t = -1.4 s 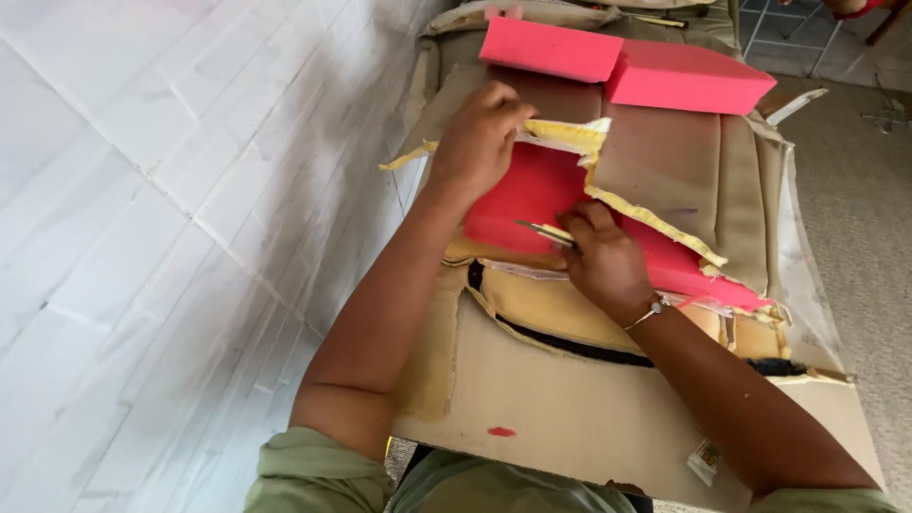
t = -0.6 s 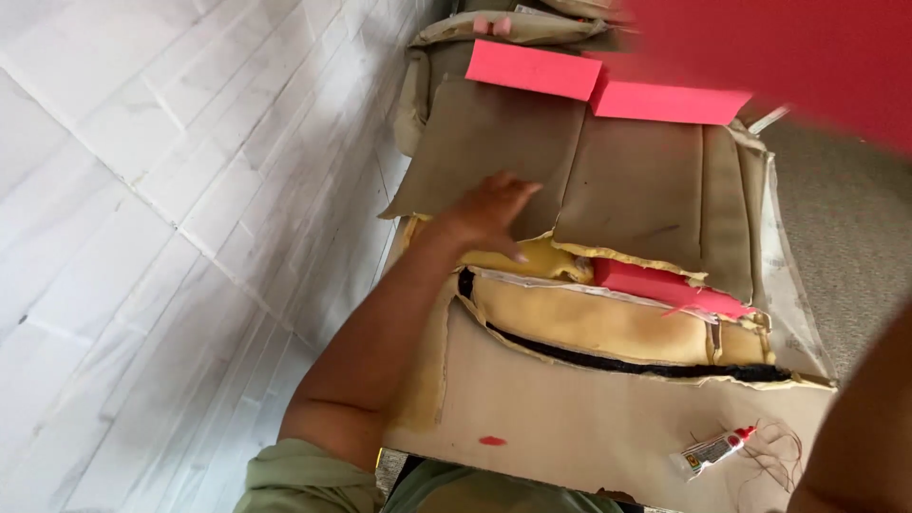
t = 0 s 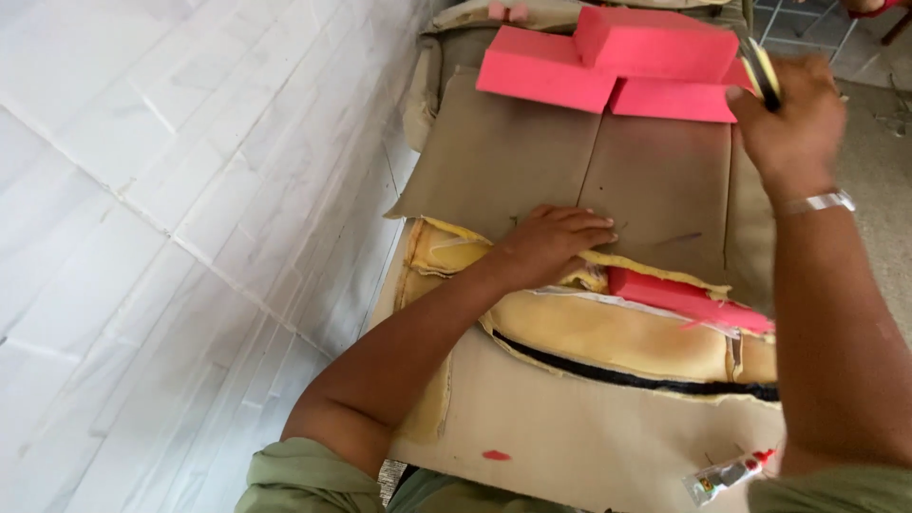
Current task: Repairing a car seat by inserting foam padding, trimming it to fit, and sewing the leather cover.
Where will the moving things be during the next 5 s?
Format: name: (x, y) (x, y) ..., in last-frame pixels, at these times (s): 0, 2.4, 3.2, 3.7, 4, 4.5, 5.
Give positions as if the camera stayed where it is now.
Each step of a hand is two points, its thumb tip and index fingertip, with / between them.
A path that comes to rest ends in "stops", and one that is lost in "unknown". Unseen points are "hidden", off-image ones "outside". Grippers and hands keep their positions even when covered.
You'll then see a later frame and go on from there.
yellow utility knife: (761, 71) hidden (677, 220) (639, 242) (652, 233) stops
pink foam block: (684, 301) hidden (677, 65) stops
left hand: (586, 267)/(612, 239) (628, 254)/(626, 237) (620, 255)/(624, 237) (602, 226)/(595, 218) (601, 228)/(600, 207) (599, 237)/(604, 216) (594, 230)/(583, 210)

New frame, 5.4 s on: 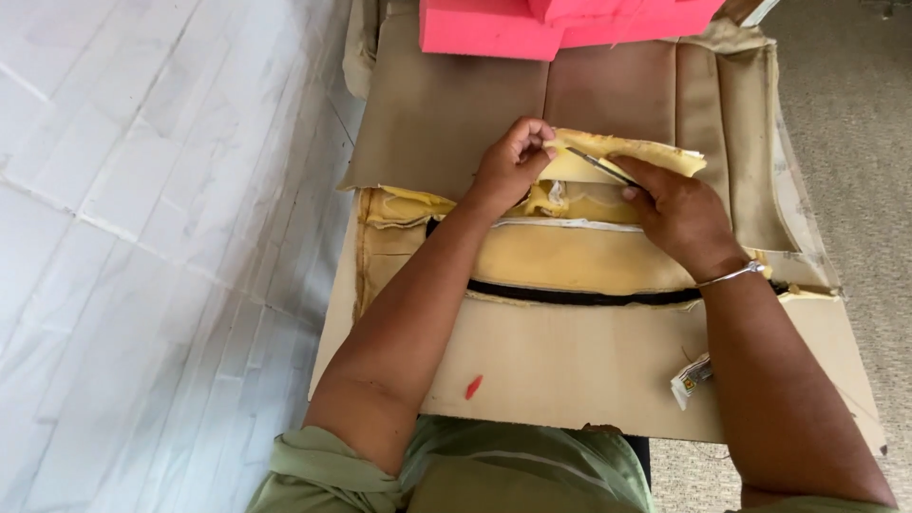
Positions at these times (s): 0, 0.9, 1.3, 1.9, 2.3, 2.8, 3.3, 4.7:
yellow utility knife: (606, 168) (601, 169) (612, 167) (617, 170) (620, 178) (618, 185) (633, 181) (628, 184)
left hand: (551, 152)/(548, 136) (558, 149)/(552, 139) (557, 160)/(553, 144) (558, 154)/(562, 142) (561, 153)/(568, 150) (573, 163)/(569, 173) (566, 169)/(564, 178) (574, 180)/(569, 189)
right hand: (629, 193)/(614, 162) (623, 190)/(613, 165) (634, 185)/(631, 166) (642, 184)/(633, 166) (645, 189)/(634, 171) (662, 195)/(631, 180) (685, 198)/(640, 176) (689, 194)/(638, 176)

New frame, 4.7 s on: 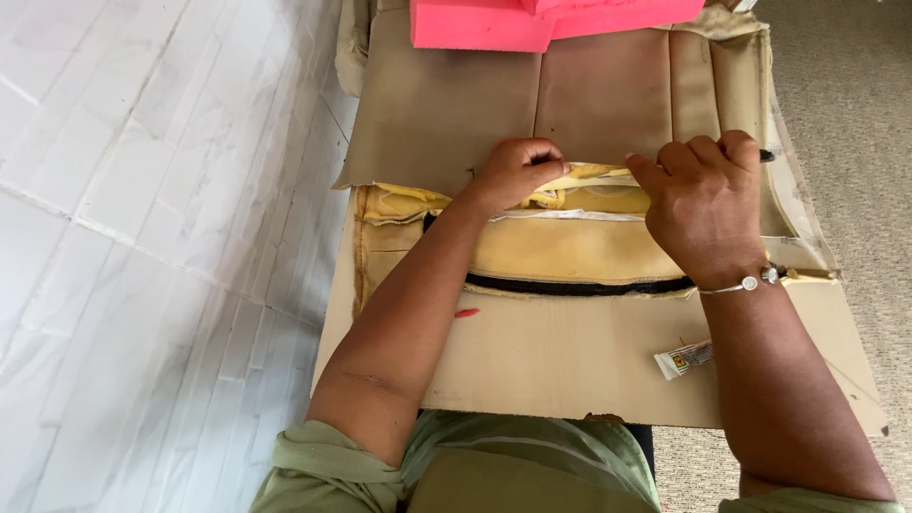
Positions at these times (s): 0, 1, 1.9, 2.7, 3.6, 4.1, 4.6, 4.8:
yellow utility knife: (621, 171) (625, 168) (575, 183) (631, 176) (634, 178) (629, 192) (679, 154) (659, 155)
left hand: (567, 169)/(563, 179) (566, 158)/(563, 167) (565, 165)/(567, 168) (564, 165)/(567, 167) (573, 191)/(571, 194) (572, 182)/(567, 186) (575, 190)/(575, 181) (567, 152)/(555, 155)
right hand: (682, 179)/(631, 162) (612, 196)/(620, 163) (587, 193)/(586, 181) (612, 181)/(616, 168) (660, 182)/(647, 166) (656, 191)/(633, 186) (688, 175)/(681, 164) (668, 187)/(653, 156)

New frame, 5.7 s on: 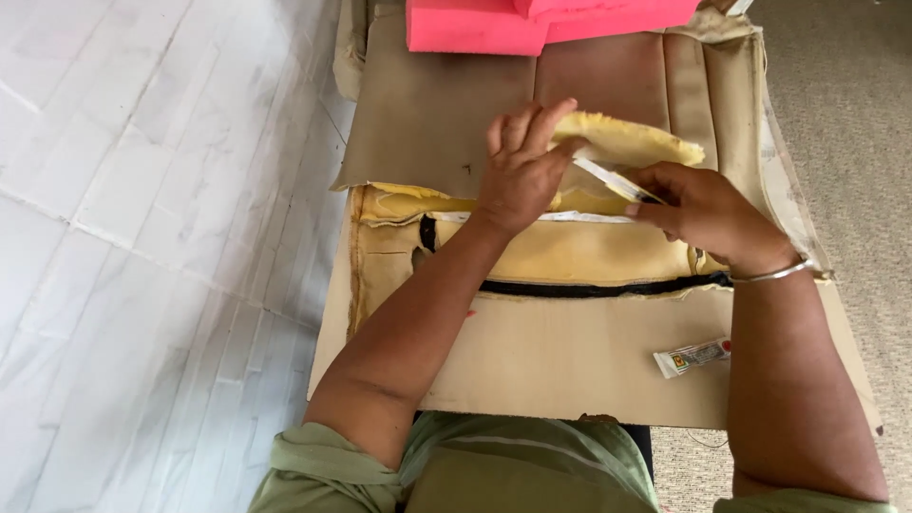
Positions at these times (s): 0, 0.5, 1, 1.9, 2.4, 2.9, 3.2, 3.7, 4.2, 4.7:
yellow utility knife: (618, 184) (649, 137) (640, 216) (598, 223) (607, 251) (609, 269) (638, 267) (645, 263) (621, 274) (646, 271)
left hand: (565, 153)/(582, 144) (599, 219)/(600, 215) (573, 223)/(585, 214) (523, 239)/(529, 229) (534, 244)/(537, 249) (548, 259)/(551, 239) stops
right hand: (630, 206)/(627, 190) (661, 167)/(645, 161) (679, 233)/(663, 218) (625, 236)/(629, 234) (644, 257)/(620, 246) (644, 268)/(623, 269) (674, 263)/(658, 273) (680, 260)/(665, 260) (653, 271)/(629, 268) (691, 273)/(674, 280)

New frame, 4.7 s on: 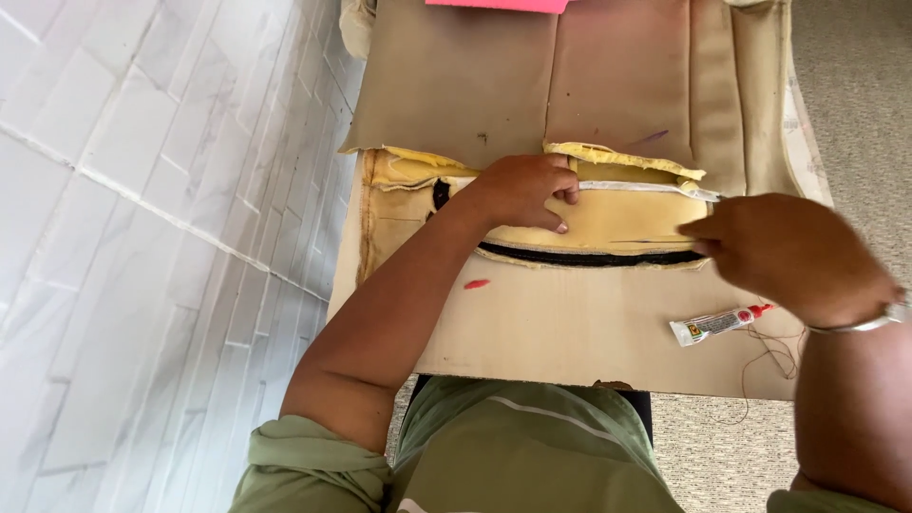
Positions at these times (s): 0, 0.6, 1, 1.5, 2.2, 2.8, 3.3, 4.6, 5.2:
yellow utility knife: (667, 241) (743, 253) (678, 216) (647, 224) (665, 220) (707, 221) (703, 229) (684, 234) (686, 226)
left hand: (560, 232)/(569, 208) (560, 219)/(568, 222) (587, 232)/(583, 237) (590, 217)/(588, 224) (591, 212)/(590, 217) (612, 237)/(603, 233) (613, 229)/(605, 237) (613, 223)/(611, 230) (621, 227)/(614, 229)
right hand: (714, 243)/(694, 250) (794, 258)/(764, 263) (718, 216)/(695, 212) (691, 224)/(669, 230) (706, 219)/(686, 219) (751, 225)/(727, 217) (743, 230)/(720, 222) (717, 228)/(708, 235) (724, 225)/(709, 225)

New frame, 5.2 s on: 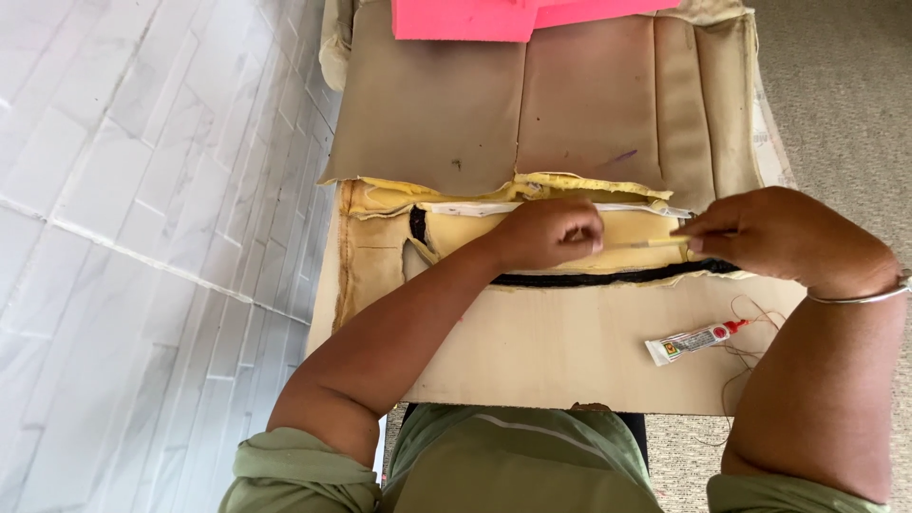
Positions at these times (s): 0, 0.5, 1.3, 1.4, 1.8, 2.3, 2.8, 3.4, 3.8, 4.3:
yellow utility knife: (658, 242) (630, 151) (590, 167) (586, 172) (551, 191) (516, 211) (462, 233) (470, 251) (484, 256) (481, 255)
left hand: (593, 246)/(587, 247) (554, 177)/(547, 192) (504, 201)/(497, 182) (503, 184)/(491, 188) (492, 164)/(486, 174) (488, 160)/(489, 158) (489, 169)/(488, 169) (491, 168)/(488, 171) stops
right hand: (693, 240)/(681, 240) (655, 172)/(646, 169) (613, 187)/(609, 192) (607, 192)/(603, 192) (577, 206)/(577, 198) (534, 223)/(527, 201) (520, 257)/(489, 233) (535, 271)/(499, 249) (553, 267)/(509, 252) (561, 259)/(501, 245)

